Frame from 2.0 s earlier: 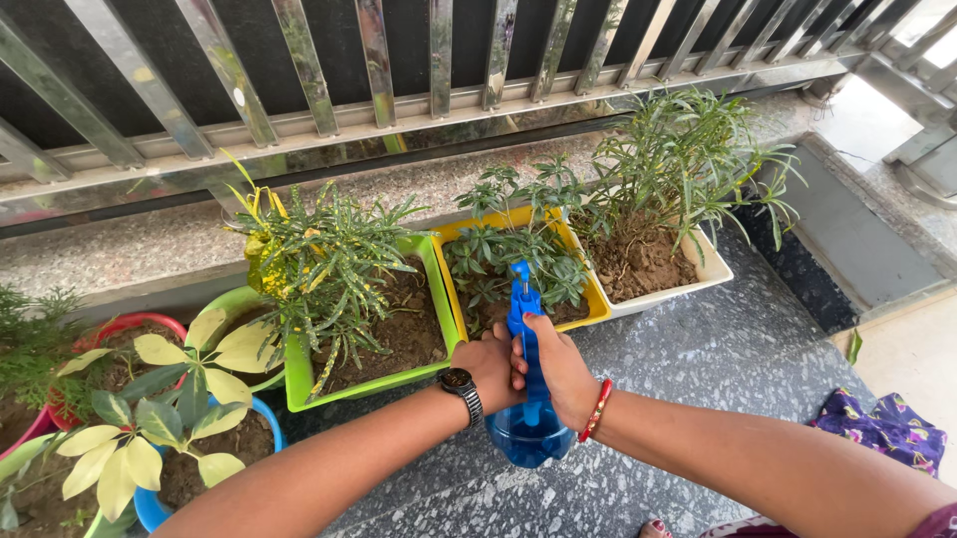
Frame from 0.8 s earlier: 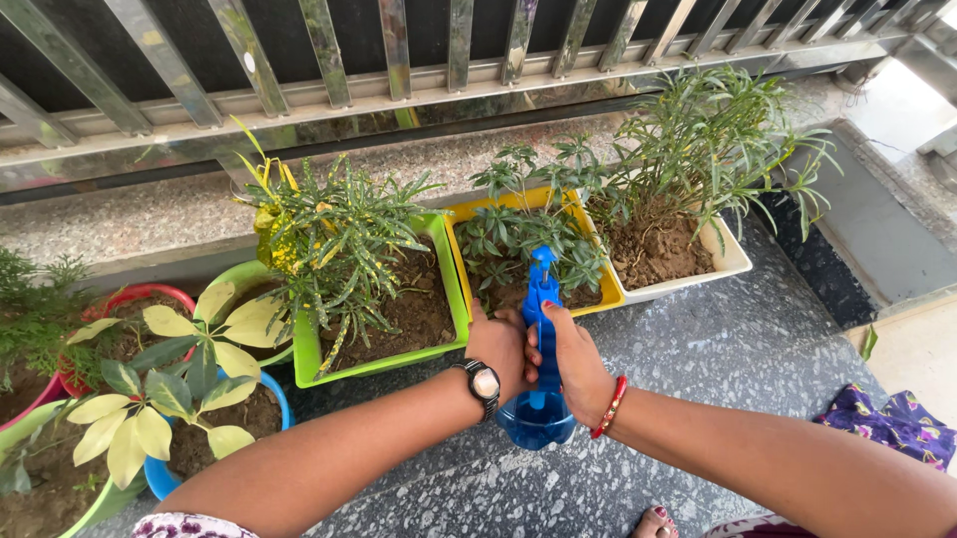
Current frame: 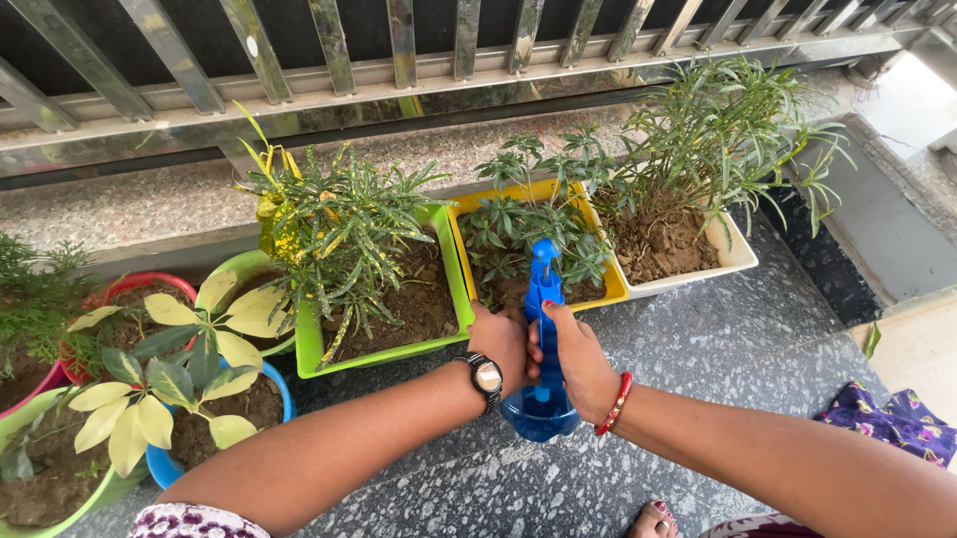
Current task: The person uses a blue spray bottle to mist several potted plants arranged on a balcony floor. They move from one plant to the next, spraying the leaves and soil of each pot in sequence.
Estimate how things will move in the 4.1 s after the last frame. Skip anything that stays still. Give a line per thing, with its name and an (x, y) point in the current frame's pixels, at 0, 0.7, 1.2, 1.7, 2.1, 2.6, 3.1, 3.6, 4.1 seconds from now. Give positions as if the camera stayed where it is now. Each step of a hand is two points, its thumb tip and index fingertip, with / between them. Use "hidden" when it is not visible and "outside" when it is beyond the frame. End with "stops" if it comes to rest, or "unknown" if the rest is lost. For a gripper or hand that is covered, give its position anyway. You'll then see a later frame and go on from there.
blue spray bottle: (543, 359) (545, 358) (544, 358) (543, 358) (544, 358) (535, 360) (470, 375) (450, 381) (438, 381)
left hand: (535, 300)/(542, 340) (522, 294)/(543, 335) (502, 290)/(531, 328) (518, 295)/(533, 336) (495, 291)/(528, 328) (475, 291)/(518, 332) (479, 397)/(437, 396) (448, 391)/(403, 393) (458, 403)/(405, 396)
right hand: (547, 303)/(535, 340) (546, 301)/(536, 343) (546, 304)/(535, 341) (547, 305)/(533, 343) (547, 300)/(534, 345) (535, 307)/(523, 348) (467, 311)/(468, 367) (429, 328)/(443, 369) (423, 324)/(439, 367)

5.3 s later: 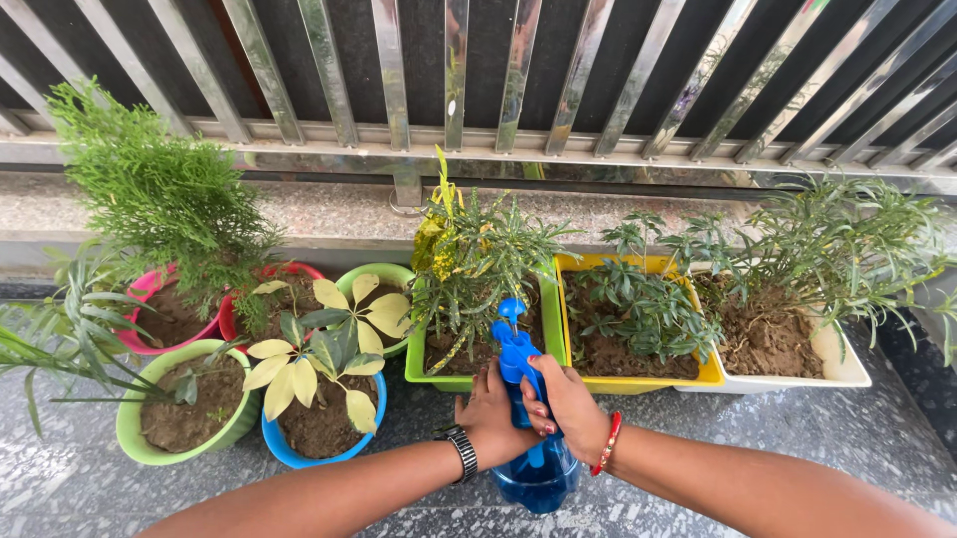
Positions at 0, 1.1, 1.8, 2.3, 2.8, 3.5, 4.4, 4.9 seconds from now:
left hand: (551, 441)/(489, 355) (550, 442)/(504, 369) stops

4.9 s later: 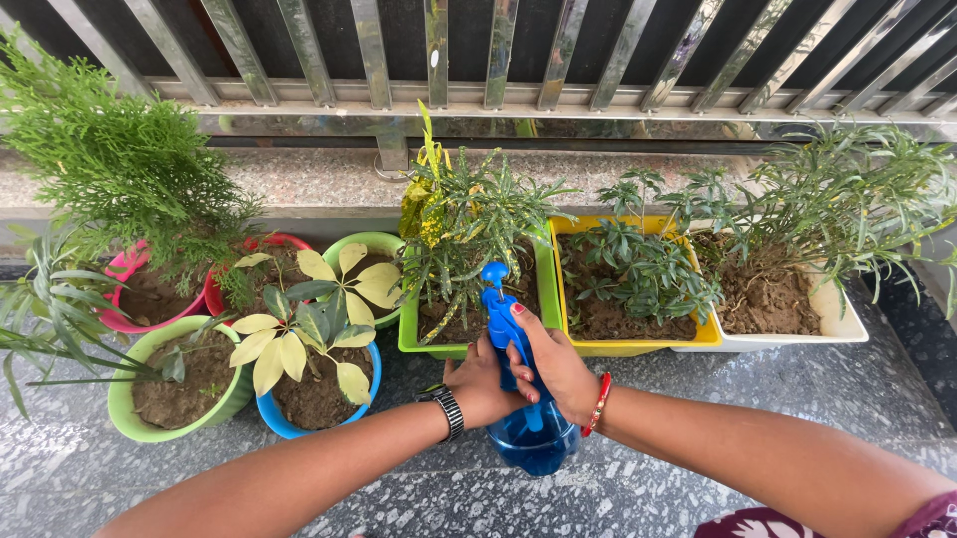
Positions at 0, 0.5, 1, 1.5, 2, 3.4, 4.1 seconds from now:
blue spray bottle: (519, 378) (519, 378) (517, 379) (530, 393) (574, 422) (576, 416) (532, 406)
left hand: (535, 407)/(487, 334) (535, 405)/(488, 335) (524, 393)/(525, 359) (531, 303)/(520, 284) (574, 327)/(568, 305) (572, 338)/(576, 311) (542, 299)/(536, 265)
right hand: (520, 307)/(516, 360) (519, 308)/(517, 360) (520, 316)/(519, 357) (547, 339)/(540, 400) (607, 345)/(592, 411) (603, 351)/(591, 410) (564, 327)/(552, 388)

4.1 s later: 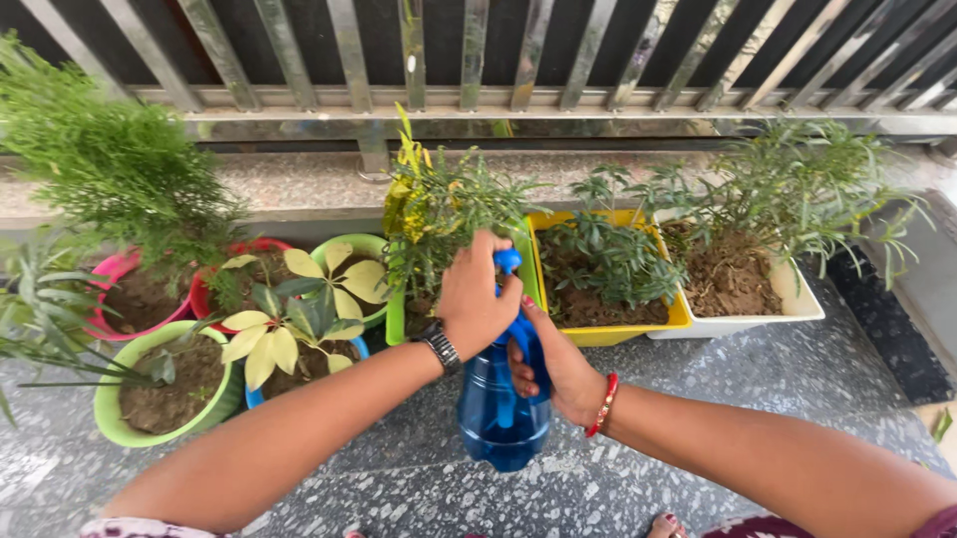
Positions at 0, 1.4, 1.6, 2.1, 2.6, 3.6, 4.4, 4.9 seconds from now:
blue spray bottle: (504, 377) (358, 397) (367, 396) (375, 399) stops
left hand: (509, 277)/(501, 245) (358, 370)/(323, 386) (364, 363)/(324, 386) (365, 358)/(328, 389) (378, 355)/(333, 382) (368, 357)/(328, 378) stops
right hand: (530, 301)/(523, 359) (368, 395)/(383, 425) (381, 383)/(389, 398) (365, 373)/(380, 402) (364, 366)/(371, 390) (361, 370)/(379, 397) stops

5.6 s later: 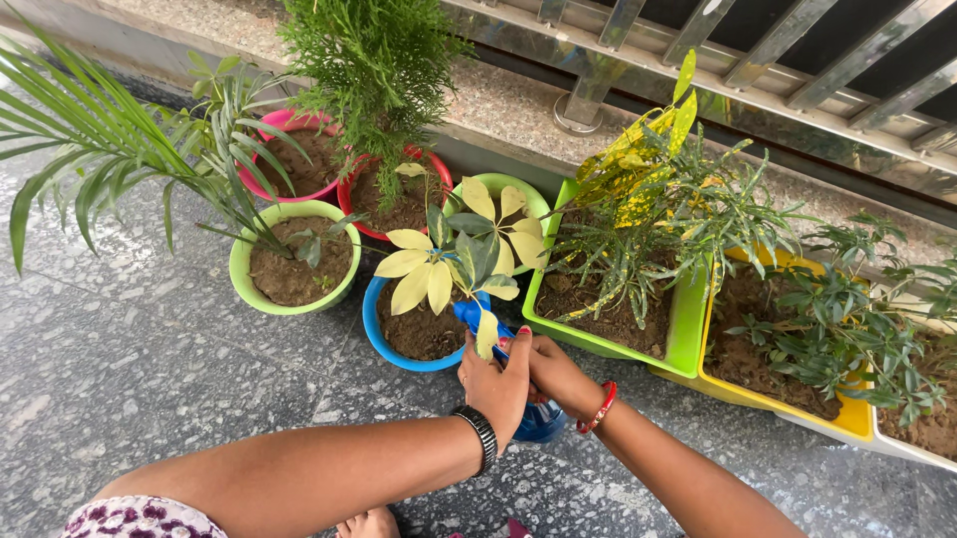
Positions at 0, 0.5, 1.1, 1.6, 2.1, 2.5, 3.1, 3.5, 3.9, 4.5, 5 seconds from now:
blue spray bottle: (513, 372) (503, 382) (411, 392) (338, 374) (320, 341) (318, 338) (318, 346) stops
left hand: (528, 337)/(472, 329) (517, 342)/(484, 334) (465, 348)/(389, 321) (359, 351)/(294, 324) (321, 319)/(274, 291) (328, 312)/(262, 286) (330, 314)/(264, 289) (326, 315)/(259, 288) (325, 318)/(261, 287) stops
right hand: (511, 340)/(511, 376) (495, 359)/(494, 387) (420, 348)/(385, 358) (330, 359)/(312, 368) (295, 321)/(282, 340) (300, 311)/(292, 333) (305, 307)/(296, 340) (303, 309)/(303, 341) stops

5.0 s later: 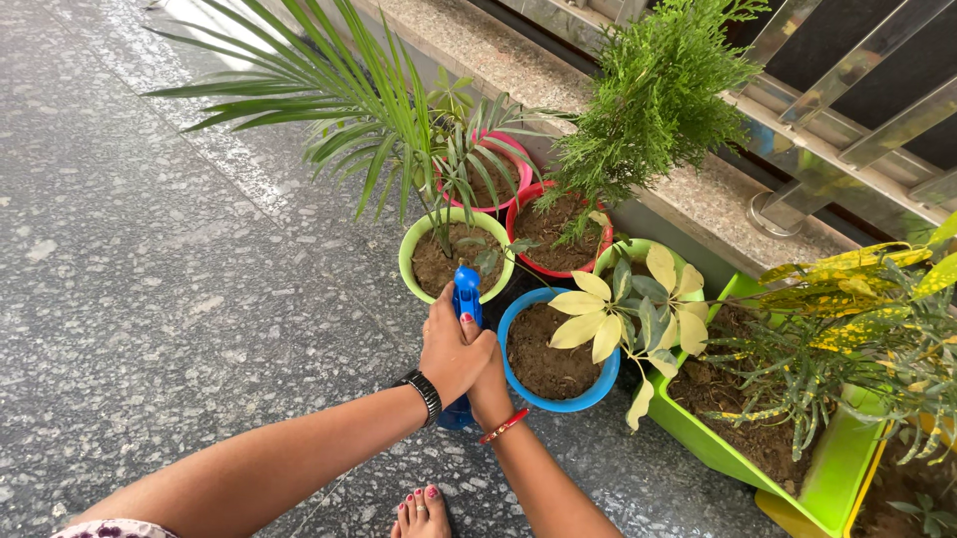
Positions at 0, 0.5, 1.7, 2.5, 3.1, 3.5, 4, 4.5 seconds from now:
blue spray bottle: (464, 350) (463, 350) (560, 282) (516, 323) (527, 339) (528, 363) (526, 375) (514, 368)
left hand: (484, 335)/(444, 283) (485, 333)/(443, 285) (629, 293)/(612, 230) (594, 217)/(586, 189) (639, 238)/(644, 213) (655, 152)/(649, 118) (663, 214)/(666, 180) (534, 230)/(534, 212)
right hand: (468, 318)/(450, 341) (469, 317)/(448, 344) (669, 245)/(630, 273) (605, 249)/(563, 294) (618, 287)/(567, 334) (588, 314)/(549, 368) (607, 333)/(564, 386) (602, 294)/(562, 359)

